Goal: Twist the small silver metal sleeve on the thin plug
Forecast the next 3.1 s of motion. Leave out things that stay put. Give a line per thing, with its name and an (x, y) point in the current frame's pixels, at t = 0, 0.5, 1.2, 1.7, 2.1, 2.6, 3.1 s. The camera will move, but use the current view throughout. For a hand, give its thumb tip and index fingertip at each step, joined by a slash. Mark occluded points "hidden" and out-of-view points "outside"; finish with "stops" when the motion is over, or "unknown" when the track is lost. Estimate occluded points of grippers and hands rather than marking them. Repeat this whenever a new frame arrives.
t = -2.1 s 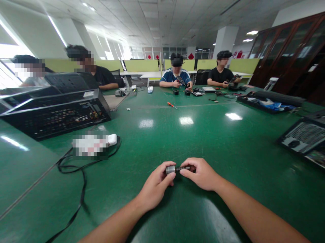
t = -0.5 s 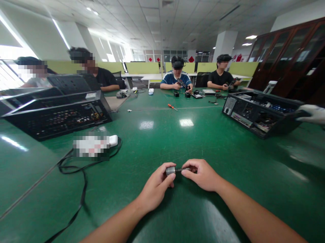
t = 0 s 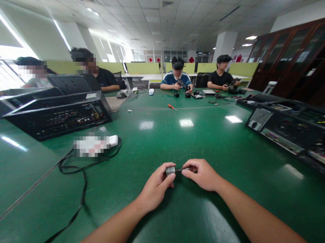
small dark coil spring sleeve: (184, 169) (185, 169) (186, 168) (187, 168) (189, 167) (190, 166) (192, 165)

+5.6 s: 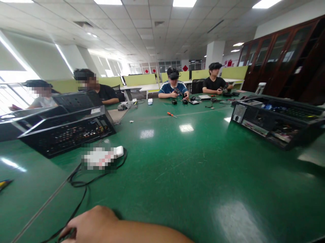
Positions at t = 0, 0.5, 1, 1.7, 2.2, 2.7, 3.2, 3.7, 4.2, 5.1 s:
silver metal cylinder with thin shaft: hidden hidden (149, 207) (176, 170) (178, 172) stops
small dark coil spring sleeve: hidden hidden (160, 206) (184, 168) (186, 170) stops
right hand: outside outside (162, 194)/(159, 178) (188, 176)/(184, 164) (188, 175)/(186, 169) (187, 174)/(186, 172) stops

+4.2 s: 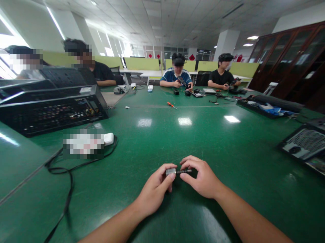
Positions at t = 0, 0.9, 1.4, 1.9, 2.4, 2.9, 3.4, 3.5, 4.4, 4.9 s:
small dark coil spring sleeve: (182, 171) (183, 171) (183, 170) (184, 170) (185, 169) (186, 168) (187, 168) (187, 168) (190, 166) (192, 165)
left hand: (174, 174)/(176, 169) (174, 173)/(176, 168) (174, 172)/(175, 167) (173, 171)/(175, 167) (173, 172)/(174, 167) (172, 171)/(174, 167) (170, 169)/(172, 166) stops
right hand: (183, 175)/(181, 173) (184, 175)/(183, 173) (185, 173)/(183, 171) (185, 173)/(184, 172) (186, 173)/(184, 172) (186, 172)/(185, 171) (186, 171)/(185, 169) (186, 171)/(185, 169) (189, 170)/(187, 168) (191, 170)/(189, 169)

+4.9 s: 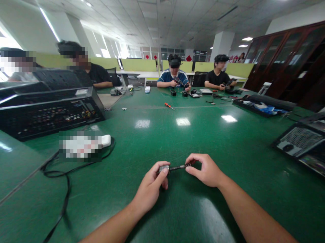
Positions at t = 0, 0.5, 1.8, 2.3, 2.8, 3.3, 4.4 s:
silver metal cylinder with thin shaft: (166, 169) (165, 170) hidden hidden hidden (170, 173) (169, 172)
small dark coil spring sleeve: (188, 165) (196, 158) hidden hidden hidden (179, 173) (179, 171)
right hand: (187, 169)/(186, 168) (195, 160)/(195, 160) outside unknown

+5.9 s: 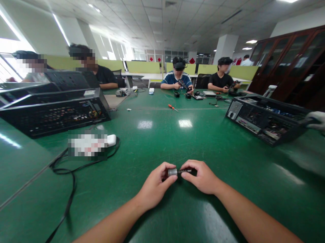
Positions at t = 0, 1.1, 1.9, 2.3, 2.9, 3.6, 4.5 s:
small dark coil spring sleeve: (183, 171) (184, 171) (187, 171) (187, 170) (190, 170) (193, 168) (197, 164)
right hand: (183, 175)/(180, 173) (184, 174)/(181, 173) (185, 175)/(182, 172) (186, 174)/(183, 172) (188, 173)/(185, 172) (189, 172)/(186, 171) (196, 169)/(193, 168)

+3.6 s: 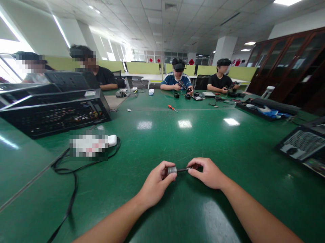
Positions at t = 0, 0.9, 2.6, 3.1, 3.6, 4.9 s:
silver metal cylinder with thin shaft: (173, 170) (172, 169) hidden hidden hidden (172, 180)
small dark coil spring sleeve: (193, 167) (197, 164) hidden hidden hidden (182, 179)
right hand: (189, 171)/(186, 170) (195, 168)/(193, 167) unknown

